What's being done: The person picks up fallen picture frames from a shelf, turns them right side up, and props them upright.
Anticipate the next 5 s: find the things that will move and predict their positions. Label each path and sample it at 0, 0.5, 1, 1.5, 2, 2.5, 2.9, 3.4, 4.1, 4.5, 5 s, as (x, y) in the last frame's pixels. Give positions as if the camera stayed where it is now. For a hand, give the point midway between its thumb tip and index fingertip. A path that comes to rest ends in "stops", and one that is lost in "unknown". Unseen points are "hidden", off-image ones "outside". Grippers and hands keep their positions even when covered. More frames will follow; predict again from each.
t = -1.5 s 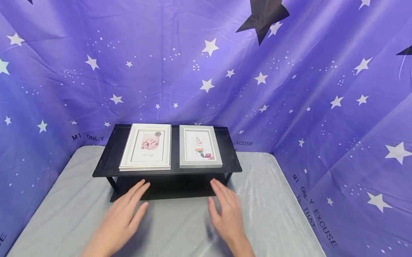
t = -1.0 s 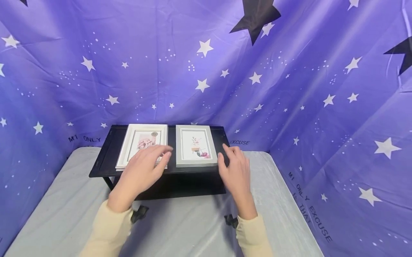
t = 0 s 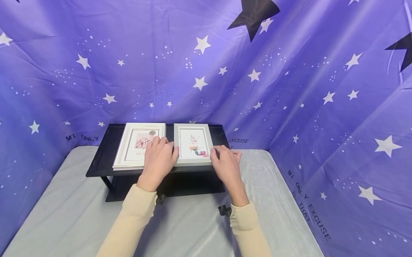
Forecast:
gray picture frame: (194, 143) (194, 141) (197, 134) (198, 136) (199, 137) (200, 137) (200, 137) (202, 134) (204, 125) stops
left hand: (176, 147) (178, 145) (179, 139) (180, 144) (180, 145) (178, 146) (179, 147) (189, 149) (201, 150) (208, 148) (207, 146)
right hand: (215, 149) (216, 148) (219, 145) (222, 149) (229, 143) (181, 114) (179, 116) (185, 118) (202, 119) (209, 118) (208, 118)

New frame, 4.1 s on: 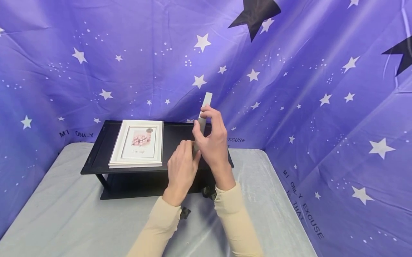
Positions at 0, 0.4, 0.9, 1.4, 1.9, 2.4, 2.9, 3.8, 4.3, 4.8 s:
left hand: (199, 149) (206, 147) (205, 145) (200, 144) (200, 147) (189, 142) (184, 142) (182, 143) (197, 146) (205, 146)
right hand: (201, 118) (209, 118) (207, 117) (207, 117) (207, 117) (208, 117) (199, 118) (196, 116) (213, 105) (206, 107)

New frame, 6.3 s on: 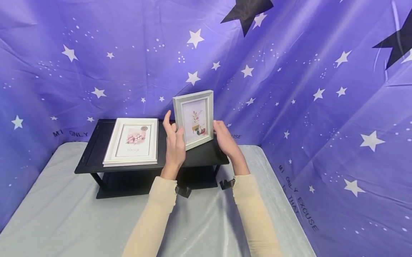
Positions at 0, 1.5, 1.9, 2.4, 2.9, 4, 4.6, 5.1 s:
white picture frame: (133, 141) (133, 141) (133, 141) (133, 141) (133, 141) (133, 140) (130, 129) (129, 125)
left hand: (179, 119) (179, 119) (170, 129) (128, 139) (105, 145) (111, 145) (106, 137) (106, 137)
right hand: (215, 122) (223, 130) (219, 128) (174, 133) (159, 139) (158, 143) (157, 137) (155, 136)

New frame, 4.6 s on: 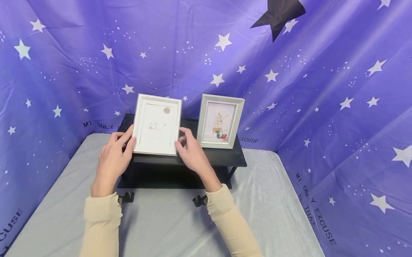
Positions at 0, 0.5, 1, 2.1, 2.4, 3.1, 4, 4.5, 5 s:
white picture frame: (157, 125) (156, 121) (156, 121) (154, 122) (155, 121) (160, 121) (164, 118) (167, 117) (168, 117)
left hand: (134, 131) (134, 131) (133, 132) (135, 135) (135, 134) (142, 136) (157, 141) (167, 142) (171, 142)
right hand: (180, 135) (179, 133) (179, 135) (136, 96) (136, 97) (140, 101) (147, 102) (150, 106) (153, 106)

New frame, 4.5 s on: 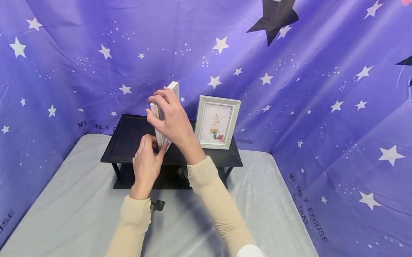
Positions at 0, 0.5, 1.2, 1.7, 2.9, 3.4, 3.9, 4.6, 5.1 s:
left hand: (165, 142) (169, 142) (161, 140) (149, 134) (142, 133) (149, 133) (161, 136) (156, 134) (155, 133)
right hand: (149, 106) (152, 106) (153, 106) (150, 106) (137, 106) (164, 92) (168, 95) (172, 103) (173, 105)

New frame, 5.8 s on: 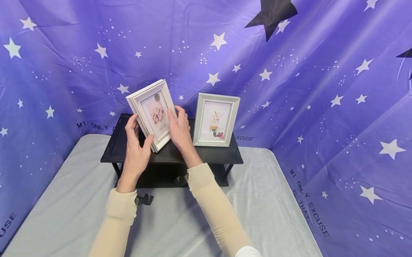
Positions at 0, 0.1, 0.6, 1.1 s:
left hand: (146, 124) (144, 123) (137, 117) (135, 113)
right hand: (174, 107) (174, 108) (173, 113) (174, 119)

